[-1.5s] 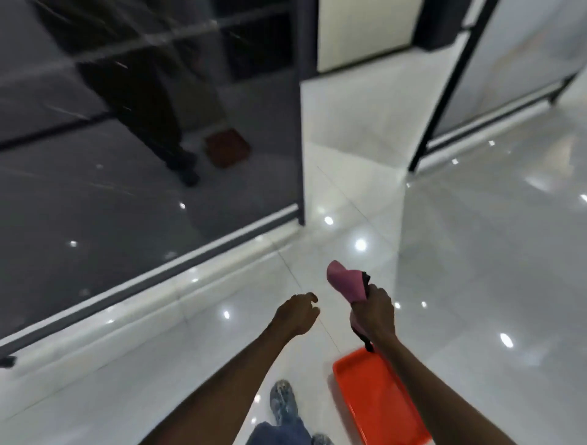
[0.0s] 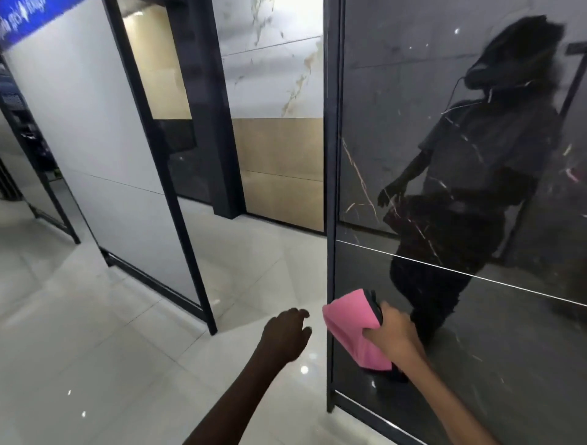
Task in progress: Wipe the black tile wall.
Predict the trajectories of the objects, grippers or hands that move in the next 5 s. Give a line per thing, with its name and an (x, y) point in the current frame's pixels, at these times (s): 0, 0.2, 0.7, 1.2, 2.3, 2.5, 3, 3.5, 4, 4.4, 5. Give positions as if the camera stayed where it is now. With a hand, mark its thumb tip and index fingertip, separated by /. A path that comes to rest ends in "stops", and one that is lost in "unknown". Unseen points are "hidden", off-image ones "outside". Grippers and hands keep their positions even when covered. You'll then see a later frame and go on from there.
pink cloth with black trim: (356, 328) (342, 282) (319, 203) (318, 177) outside outside outside outside (374, 85) (361, 136) (363, 180)
left hand: (308, 322)/(306, 306) (326, 278)/(320, 252) (319, 178)/(320, 177) (306, 180)/(326, 148) outside outside outside outside (361, 8)/outside (363, 52)/(369, 17) (364, 100)/(369, 67)
right hand: (366, 329)/(375, 312) (345, 281)/(352, 262) (332, 170)/(327, 180) (312, 182)/(332, 157) outside outside outside outside (370, 103)/(365, 72) (355, 150)/(348, 122) (357, 189)/(353, 168)

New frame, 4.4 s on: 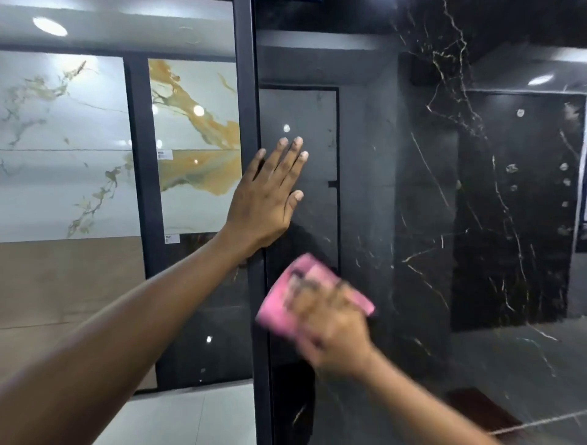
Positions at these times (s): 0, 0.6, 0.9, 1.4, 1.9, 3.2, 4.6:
pink cloth with black trim: (307, 298) (318, 361) (383, 273) outside (396, 379) (381, 264) outside
left hand: (295, 188)/(298, 149) (303, 247)/(308, 208) (307, 258)/(305, 217) (304, 283)/(305, 246) (331, 311)/(328, 275) (318, 217)/(303, 180) (352, 90)/(332, 47)
right hand: (299, 319)/(286, 281) (309, 379)/(296, 346) (394, 283)/(402, 249) outside (394, 422)/(375, 394) (381, 285)/(357, 255) outside

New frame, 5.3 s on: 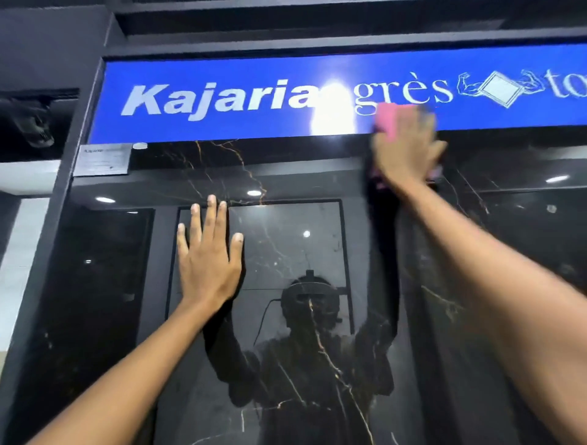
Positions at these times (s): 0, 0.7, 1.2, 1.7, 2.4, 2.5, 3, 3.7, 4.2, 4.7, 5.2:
pink cloth with black trim: (400, 142) (325, 281) (425, 219) (435, 259) (458, 313) (408, 377) (439, 412) outside outside outside (503, 267)
left hand: (234, 234)/(217, 202) (246, 276)/(241, 238) (253, 335)/(249, 292) (253, 393)/(244, 344) outside/(236, 418) outside/(236, 421) outside outside outside outside/(290, 405) (292, 342)/(275, 299)
right hand: (366, 144)/(386, 116) (318, 318)/(304, 265) (396, 245)/(402, 201) (418, 269)/(426, 226) (432, 341)/(440, 290) (395, 417)/(399, 354) (435, 439)/(432, 379) outside/(541, 397) outside outside (473, 301)/(487, 248)

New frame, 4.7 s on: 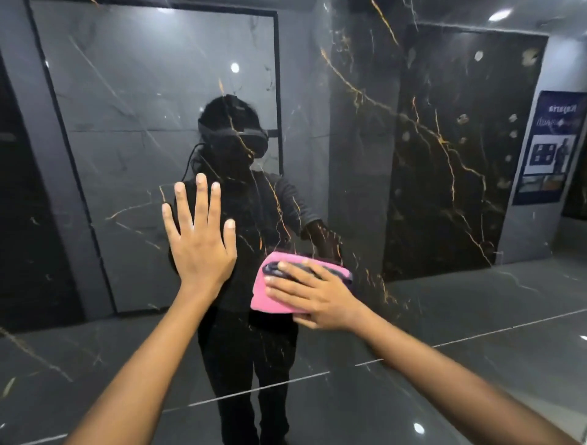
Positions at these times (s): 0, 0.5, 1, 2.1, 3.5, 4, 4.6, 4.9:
pink cloth with black trim: (295, 284) (412, 53) outside outside outside outside (467, 86) (481, 94)
left hand: (225, 218)/(208, 181) (205, 126)/(180, 77) (202, 24)/outside outside (353, 39)/outside (351, 115)/(346, 75) (352, 165)/(347, 128) (347, 180)/(340, 145)
right hand: (289, 304)/(268, 278) (378, 90)/(406, 33) outside outside outside (498, 11)/outside (457, 110)/(464, 56) (443, 146)/(460, 91)

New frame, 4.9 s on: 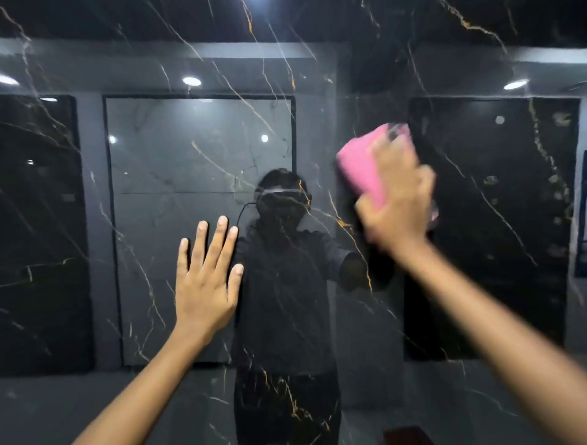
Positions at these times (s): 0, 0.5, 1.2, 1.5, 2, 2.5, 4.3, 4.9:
pink cloth with black trim: (379, 174) (439, 182) (434, 233) outside (454, 296) (506, 302) (373, 281) (380, 158)
left hand: (235, 262)/(227, 225) (246, 323)/(240, 287) (263, 369)/(263, 334) (262, 369)/(262, 335) (291, 409)/(294, 376) (333, 390)/(333, 353) (314, 231)/(305, 194) (318, 124)/(306, 87)
right hand: (349, 227)/(355, 171) (423, 193)/(440, 142) (421, 256)/(430, 212) outside (420, 336)/(438, 291) (495, 316)/(512, 269) (371, 295)/(348, 256) (383, 186)/(366, 139)

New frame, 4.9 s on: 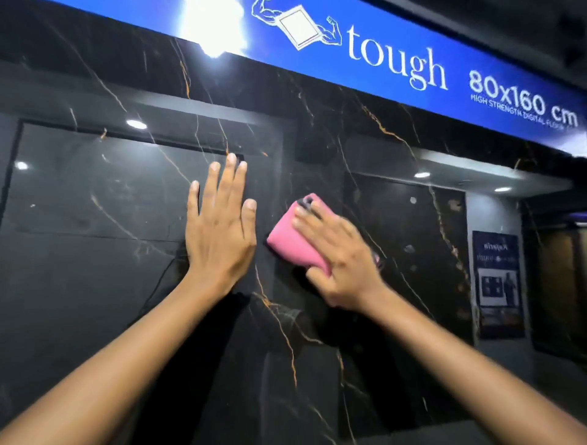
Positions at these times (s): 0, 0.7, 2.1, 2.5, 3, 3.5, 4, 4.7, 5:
pink cloth with black trim: (310, 237) (388, 119) (475, 206) (503, 202) (458, 295) outside (467, 383) outside (499, 436)
left hand: (248, 197)/(239, 160) (274, 192)/(255, 158) (382, 228)/(369, 196) (388, 285)/(375, 250) (384, 323)/(369, 287) (378, 358)/(362, 321) (387, 431)/(378, 391) outside/(393, 440) outside/(416, 437)
right hand: (312, 266)/(297, 217) (394, 119)/(404, 98) (458, 238)/(459, 196) (503, 208)/(507, 174) (457, 325)/(448, 276) outside (458, 412)/(459, 360) outside outside/(485, 419)

